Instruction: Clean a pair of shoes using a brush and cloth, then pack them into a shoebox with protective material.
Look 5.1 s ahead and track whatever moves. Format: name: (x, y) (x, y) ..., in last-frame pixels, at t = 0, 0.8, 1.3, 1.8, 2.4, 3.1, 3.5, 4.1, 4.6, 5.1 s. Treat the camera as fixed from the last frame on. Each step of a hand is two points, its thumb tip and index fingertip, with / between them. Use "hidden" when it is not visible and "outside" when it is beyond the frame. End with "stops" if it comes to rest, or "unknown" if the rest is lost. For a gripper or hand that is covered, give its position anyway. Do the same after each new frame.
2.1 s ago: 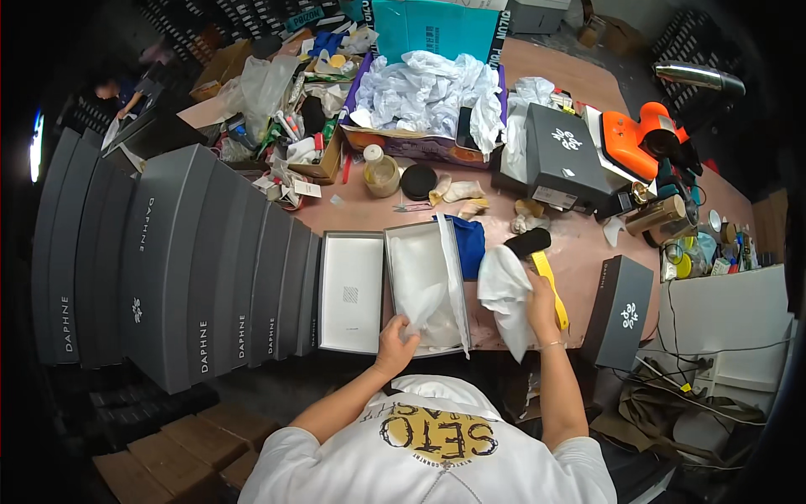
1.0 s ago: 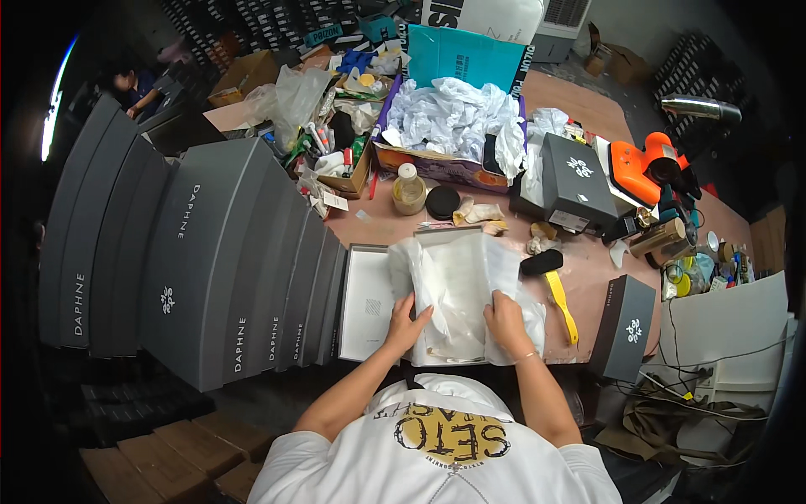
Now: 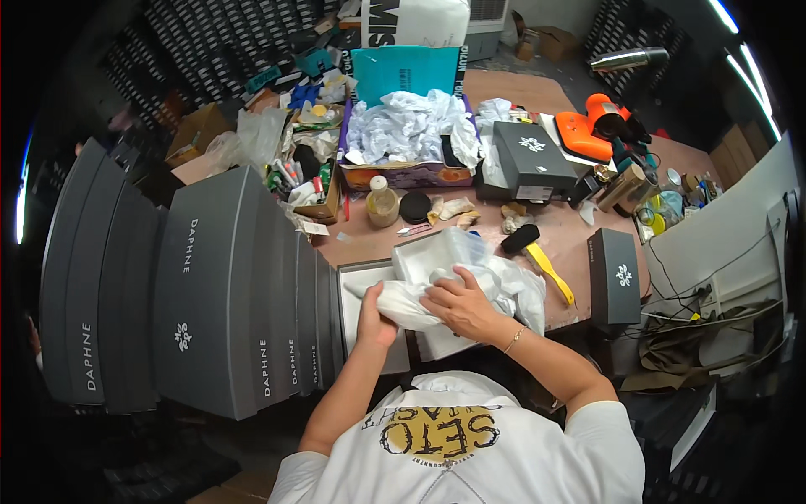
white pointed high-heeled shoe: (401, 302) (399, 315) (401, 312) (418, 295) (485, 293) (484, 320) (441, 297) (403, 340) (396, 341) (415, 364)
thin white shoe bag: (413, 302) (432, 306) (431, 314) (435, 307) (473, 297) (401, 276) (362, 290) stops
white toe insert: hidden hidden hidden hidden hidden hidden hidden (397, 326) (439, 300) (447, 279)
left hand: (377, 281)/(390, 277) (348, 304)/(369, 293) (360, 282)/(382, 277) (379, 267)/(396, 265) (415, 306)/(432, 309) (304, 238)/(326, 237) (419, 309)/(430, 303) (395, 339)/(410, 338) (367, 340)/(404, 339) (390, 350)/(416, 336)
right hand: (445, 315)/(427, 300) (492, 357)/(501, 345) (478, 319)/(469, 302) (478, 326)/(462, 309) (502, 298)/(489, 277) (519, 343)/(517, 334) (466, 361)/(466, 340) (443, 289)/(447, 280) (442, 315)/(441, 310) (385, 327)/(401, 342)

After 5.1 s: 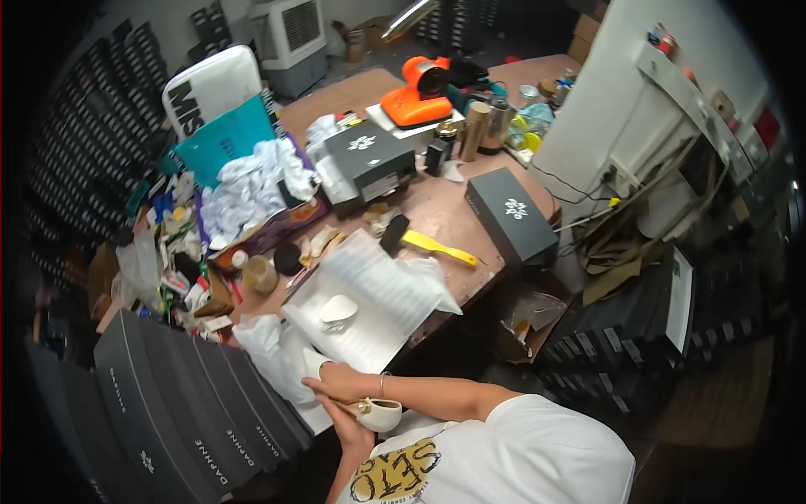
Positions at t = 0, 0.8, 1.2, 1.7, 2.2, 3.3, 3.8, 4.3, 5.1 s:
white pointed high-heeled shoe: (353, 397) (462, 415) (426, 422) (346, 402) (349, 383) (347, 369) (357, 367) (322, 355) (313, 361)
crumpled white paper wad: (334, 325) (334, 325) (334, 325) (334, 325) (334, 325) (310, 312) (342, 345) (315, 334) (331, 324)
white toe insert: (339, 307) (339, 307) (339, 307) (335, 313) (323, 375) hidden hidden hidden hidden
left hand: (315, 399)/(337, 373) (399, 395)/(394, 380) (396, 416)/(388, 402) (344, 404)/(339, 395) (328, 397)/(333, 380) (335, 354)/(333, 347) (357, 373)/(340, 354) (321, 356)/(322, 342) (320, 359)/(343, 331)
right hand: (304, 379)/(332, 383) (429, 429)/(428, 413) (432, 414)/(423, 424) (343, 322)/(346, 319) (332, 386)/(333, 378) (311, 315)/(307, 302) (350, 348)/(335, 342) (321, 339)/(298, 301) (374, 386)/(366, 371)

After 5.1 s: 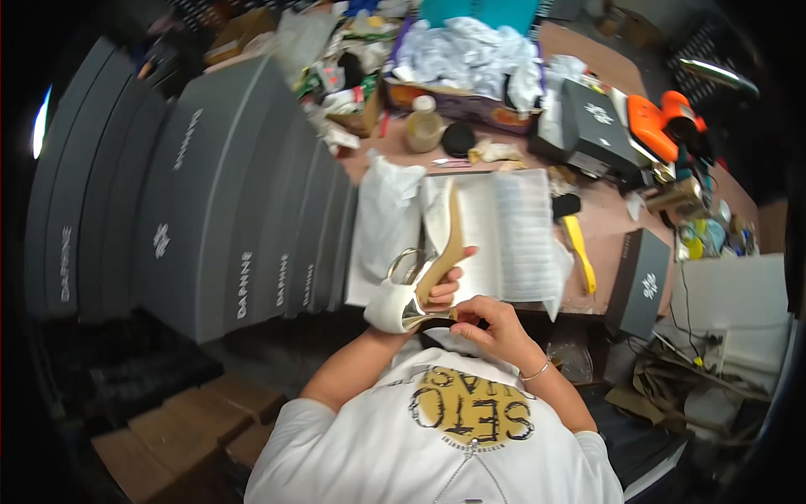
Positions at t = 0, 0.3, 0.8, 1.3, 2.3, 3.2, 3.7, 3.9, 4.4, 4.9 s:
white pointed high-heeled shoe: (426, 258) (461, 242) stops
white pointed high-heeled shoe: hidden hidden hidden hidden (504, 205) (440, 286) (431, 282) (431, 279) (431, 275) (433, 292)
thin white shoe bag: (557, 277) (555, 266) (563, 224) (416, 232) (371, 224) stops
crumpled white paper wad: hidden hidden hidden hidden (486, 190) (429, 250) (427, 258) (481, 216) (471, 209) (471, 209)
white toe insert: hidden hidden hidden hidden hidden hidden hidden (427, 257) (476, 194) (454, 190)
left hand: (431, 261)/(470, 252) (444, 249)/(439, 239) (530, 286)/(523, 262) (420, 260)/(440, 243) (398, 262)/(388, 237) (400, 259)/(446, 261) (398, 258)/(435, 260) (399, 253)/(442, 261) (393, 253)/(426, 251) (399, 223)/(427, 234)
right hand: (458, 325)/(461, 305) (553, 280)/(564, 257) (559, 277)/(572, 259) (464, 303)/(477, 297) (531, 253)/(552, 224) (435, 264)/(439, 257) (441, 273)/(445, 265) (453, 259)/(453, 246) (450, 259)/(451, 237) (398, 269)/(418, 255)

